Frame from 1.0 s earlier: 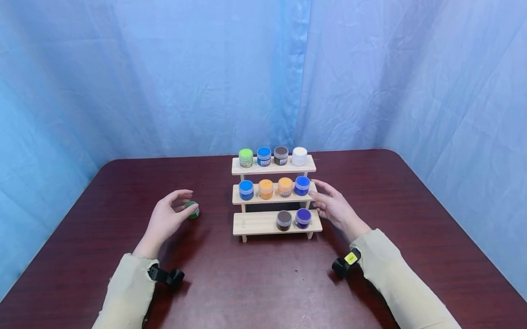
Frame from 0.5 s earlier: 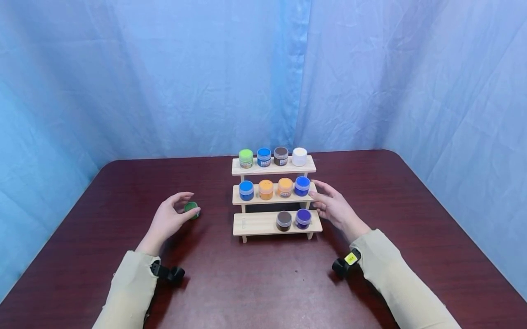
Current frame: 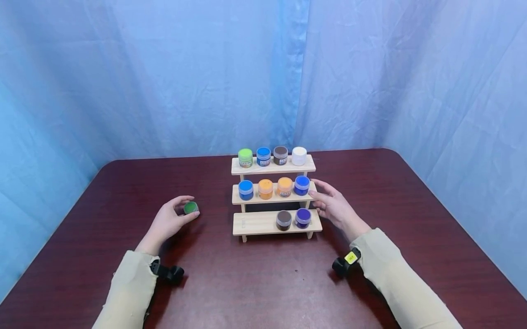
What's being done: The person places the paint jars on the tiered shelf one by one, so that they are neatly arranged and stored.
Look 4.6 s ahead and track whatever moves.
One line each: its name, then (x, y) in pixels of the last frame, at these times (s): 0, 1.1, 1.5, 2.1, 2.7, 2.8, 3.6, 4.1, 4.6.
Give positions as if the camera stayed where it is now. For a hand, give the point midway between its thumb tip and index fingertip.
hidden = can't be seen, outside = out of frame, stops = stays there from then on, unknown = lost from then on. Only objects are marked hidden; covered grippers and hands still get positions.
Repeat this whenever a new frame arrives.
dark green paint jar: (191, 210) (191, 210) (191, 210) (191, 211) (190, 210) (190, 210) (190, 205) (195, 201) (201, 197)
left hand: (201, 204) (201, 206) (200, 207) (200, 207) (199, 206) (198, 205) (199, 202) (205, 198) (211, 193)

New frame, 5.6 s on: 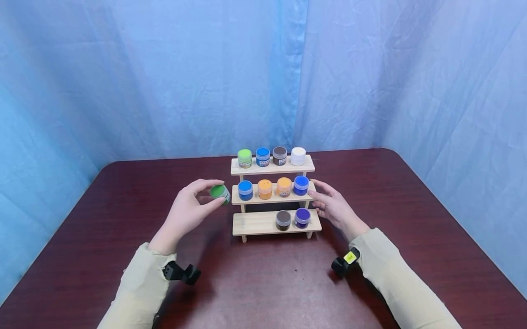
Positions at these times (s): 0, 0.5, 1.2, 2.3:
dark green paint jar: (220, 194) (234, 198) (257, 212) (264, 219)
left hand: (230, 191) (244, 196) (268, 210) (275, 217)

